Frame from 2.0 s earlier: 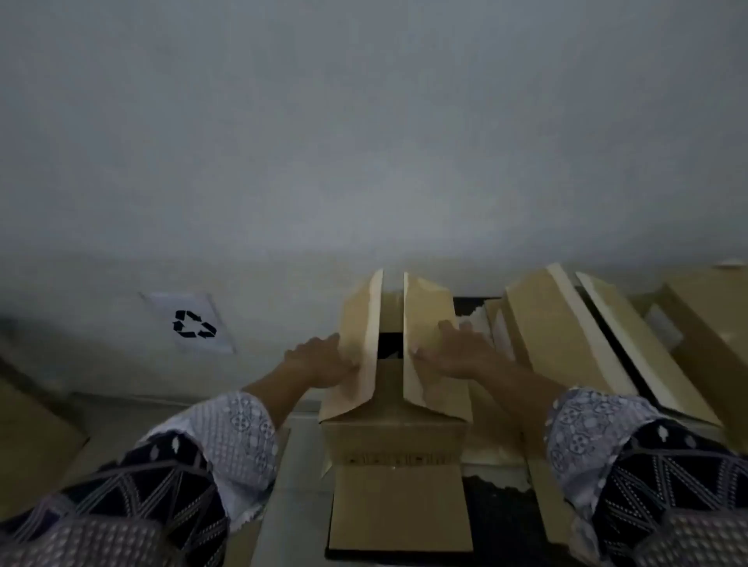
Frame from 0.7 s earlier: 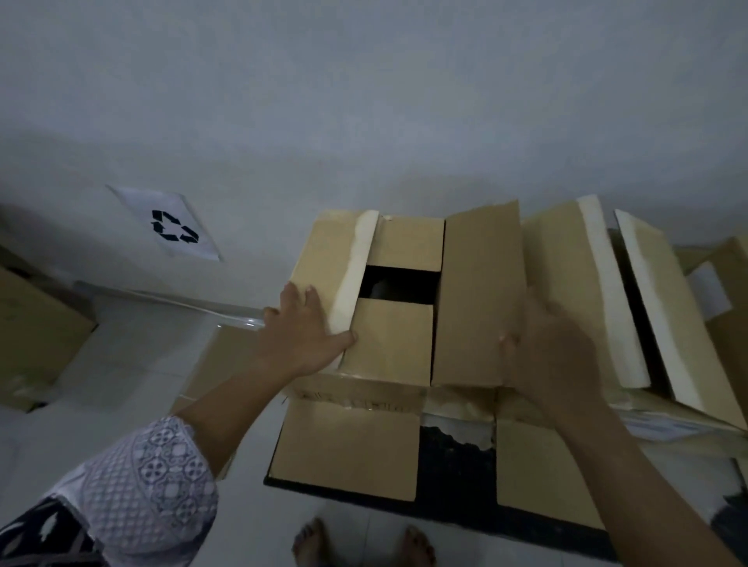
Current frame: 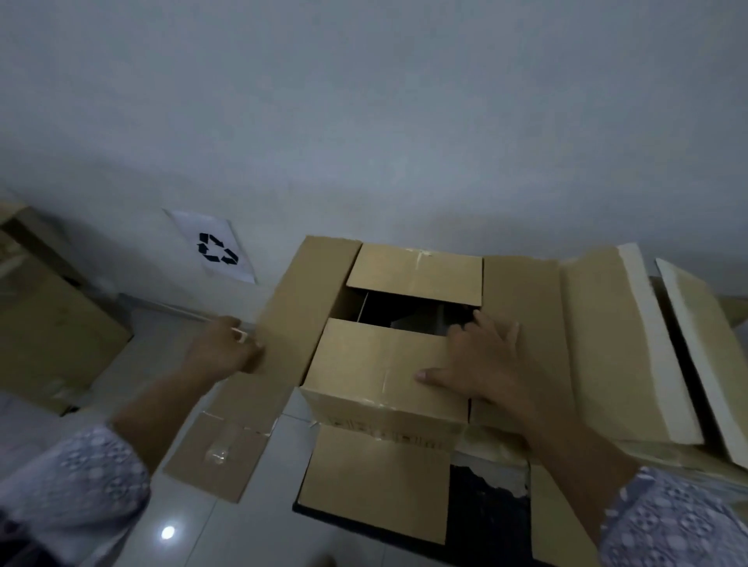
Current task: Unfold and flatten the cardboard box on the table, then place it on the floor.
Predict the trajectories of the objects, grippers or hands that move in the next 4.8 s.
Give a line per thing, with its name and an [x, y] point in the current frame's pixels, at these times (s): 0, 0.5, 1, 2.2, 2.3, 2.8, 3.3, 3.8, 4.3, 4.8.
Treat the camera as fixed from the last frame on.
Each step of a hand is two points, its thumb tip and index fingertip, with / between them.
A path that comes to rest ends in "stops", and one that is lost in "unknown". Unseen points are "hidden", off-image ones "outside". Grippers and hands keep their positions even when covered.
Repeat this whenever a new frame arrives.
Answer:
brown cardboard box with white label: [397, 345] [407, 353] [409, 369] [412, 352] [410, 355] [395, 348] [369, 340] [336, 304] [368, 298] [362, 363]
left hand: [269, 340]/[246, 333] [322, 321]/[336, 340] [364, 422]/[355, 406] [452, 450]/[424, 363] [502, 458]/[469, 372] [433, 352]/[422, 357] [389, 326]/[383, 305] [296, 292]/[300, 240] [331, 282]/[336, 234] [340, 359]/[335, 328]
right hand: [411, 371]/[447, 339] [457, 357]/[446, 388] [426, 426]/[453, 419] [455, 270]/[474, 251] [461, 278]/[483, 258] [609, 335]/[577, 342] [432, 380]/[409, 386] [386, 304]/[390, 290] [432, 272]/[435, 252] [397, 354]/[414, 347]

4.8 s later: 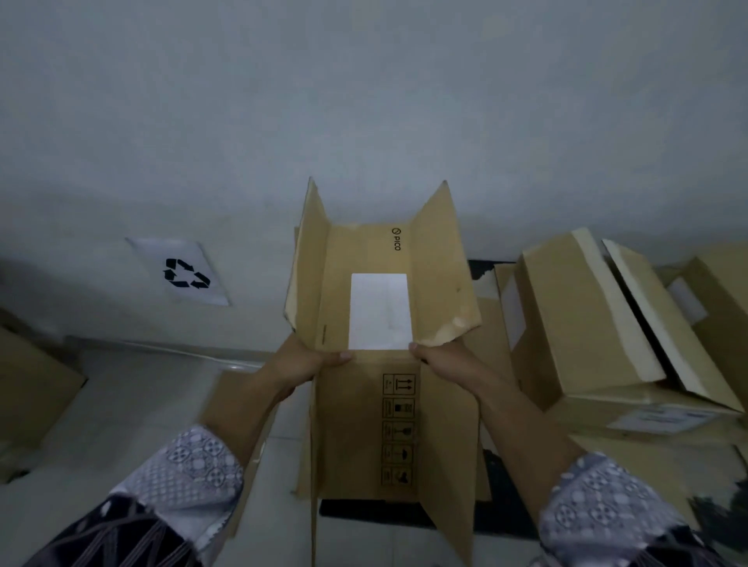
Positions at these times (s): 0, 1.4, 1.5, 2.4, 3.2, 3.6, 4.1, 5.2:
brown cardboard box with white label: [374, 357] [383, 378] [383, 377] [412, 364] [404, 330] [398, 331] [351, 317] [150, 404]
left hand: [356, 354]/[342, 329] [314, 370]/[308, 342] [316, 371]/[305, 343] [332, 339]/[313, 340] [309, 306]/[310, 304] [297, 305]/[297, 294] [249, 288]/[261, 275] [77, 374]/[81, 353]
right hand: [407, 343]/[417, 337] [443, 347]/[474, 341] [442, 340]/[473, 341] [502, 335]/[514, 345] [491, 299]/[499, 297] [488, 313]/[490, 313] [460, 303]/[464, 302] [252, 401]/[259, 404]

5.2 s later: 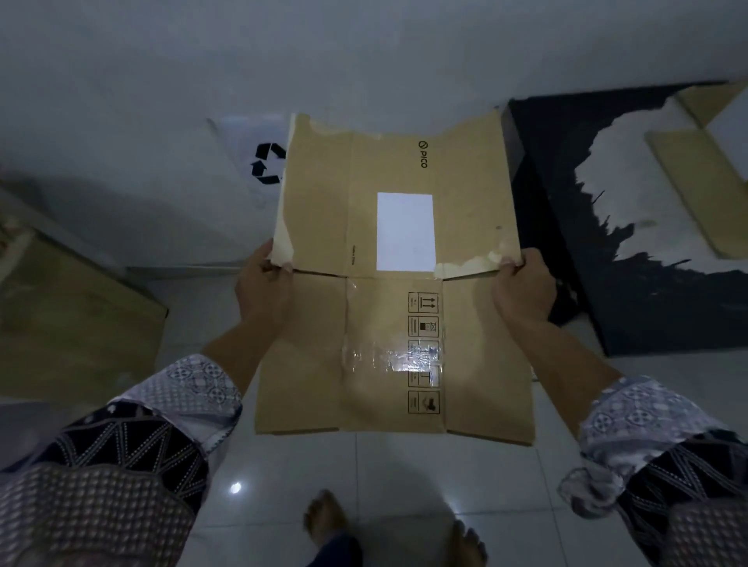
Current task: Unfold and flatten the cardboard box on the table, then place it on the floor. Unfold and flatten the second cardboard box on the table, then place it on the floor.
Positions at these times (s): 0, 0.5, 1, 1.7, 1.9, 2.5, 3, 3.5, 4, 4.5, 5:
brown cardboard box with white label: [395, 281] [342, 328] [338, 341] [333, 338] [333, 338] [332, 339] outside stops
left hand: [285, 265]/[274, 242] [278, 320]/[272, 305] [291, 336]/[282, 328] [295, 364]/[277, 348] [295, 370]/[275, 352] [300, 368]/[281, 359] [312, 353]/[296, 330] [362, 328]/[351, 282] [701, 298]/[656, 229] outside outside
right hand: [515, 258]/[515, 263] [408, 315]/[413, 316] [383, 327]/[387, 325] [374, 355]/[391, 338] [372, 359]/[390, 338] [363, 359]/[387, 339] [377, 351]/[401, 324] [478, 342]/[533, 299] outside outside outside

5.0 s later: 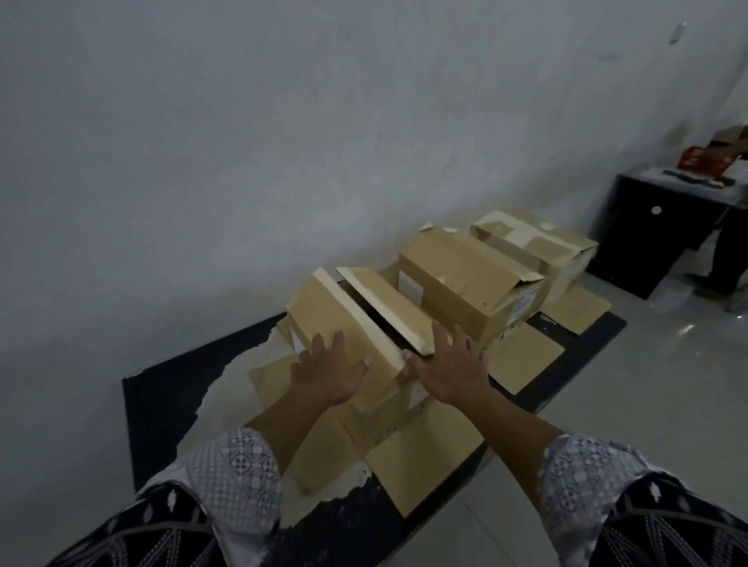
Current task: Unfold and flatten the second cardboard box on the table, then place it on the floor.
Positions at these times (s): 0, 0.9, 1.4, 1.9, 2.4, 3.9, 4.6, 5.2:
brown cardboard box with barcode label: [362, 351] [357, 368] [356, 371] [367, 368] [346, 374] [350, 396] [328, 404] [314, 393]
left hand: [370, 356]/[337, 327] [352, 365]/[312, 360] [357, 368]/[310, 363] [365, 369]/[309, 367] [275, 362]/[287, 374] [341, 426]/[328, 427] [324, 467]/[306, 469] [328, 472]/[313, 471]
right hand: [404, 348]/[437, 320] [372, 335]/[388, 308] [392, 315]/[386, 320] [443, 320]/[438, 329] [394, 337]/[394, 335] [416, 392]/[403, 392] [351, 330]/[341, 318] [311, 308]/[308, 283]

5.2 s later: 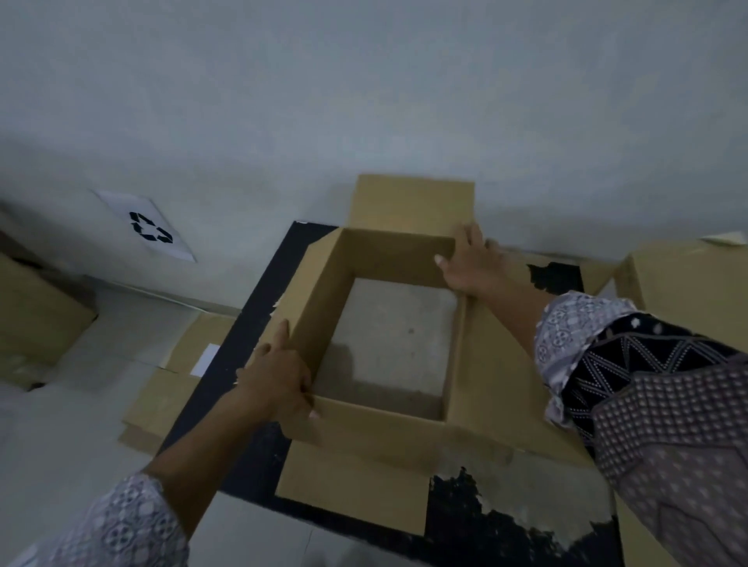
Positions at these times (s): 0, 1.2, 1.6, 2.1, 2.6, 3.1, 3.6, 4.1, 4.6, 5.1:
brown cardboard box with barcode label: [386, 339] [392, 346] [375, 337] [335, 320] [305, 354] [308, 363] [325, 355] [333, 371] [343, 373] [349, 373]
left hand: [319, 419]/[308, 405] [433, 346]/[421, 363] [371, 329]/[371, 325] [297, 289]/[311, 254] [269, 336]/[280, 310] [282, 341]/[276, 321] [240, 355]/[239, 328] [244, 367]/[244, 352] [252, 381]/[241, 353] [277, 382]/[254, 376]
right hand: [438, 255]/[460, 224] [458, 416]/[435, 443] [434, 368]/[401, 376] [388, 304]/[399, 281] [351, 334]/[371, 323] [373, 417]/[344, 387] [411, 387]/[405, 375] [423, 413]/[454, 382] [407, 474]/[434, 444] [409, 460]/[438, 439]

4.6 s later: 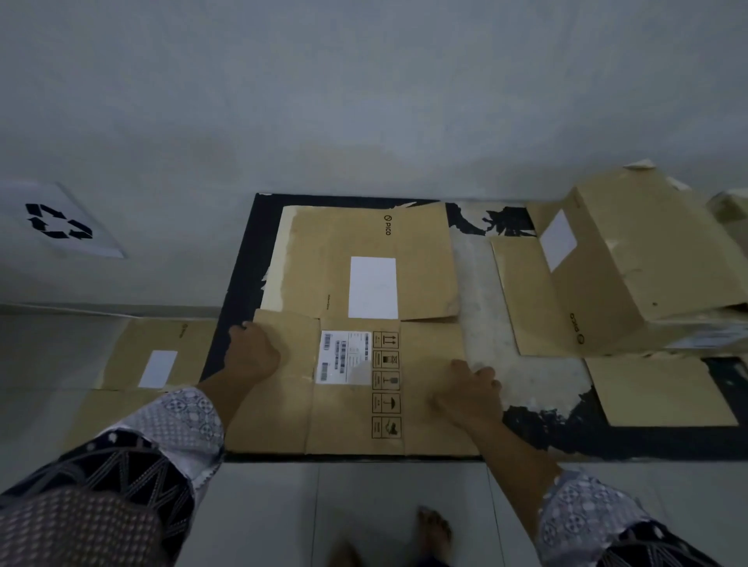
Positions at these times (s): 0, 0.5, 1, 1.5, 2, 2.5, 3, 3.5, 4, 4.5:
brown cardboard box with barcode label: [360, 325] [362, 326] [361, 323] [362, 322] [366, 318] [339, 278] [228, 274] [93, 332] outside [47, 394]
left hand: [268, 353]/[245, 330] [290, 350]/[260, 352] [289, 304]/[255, 303] [279, 304]/[256, 302] [275, 296]/[265, 292] [234, 256]/[223, 251] [110, 236]/[109, 218] outside outside outside
right hand: [440, 396]/[454, 367] [436, 386]/[454, 363] [438, 303]/[475, 293] [439, 305]/[465, 307] [449, 299]/[459, 303] [438, 257]/[441, 268] [338, 258]/[350, 276] [212, 319]/[231, 336] [98, 389]/[119, 398] [124, 384]/[141, 392]

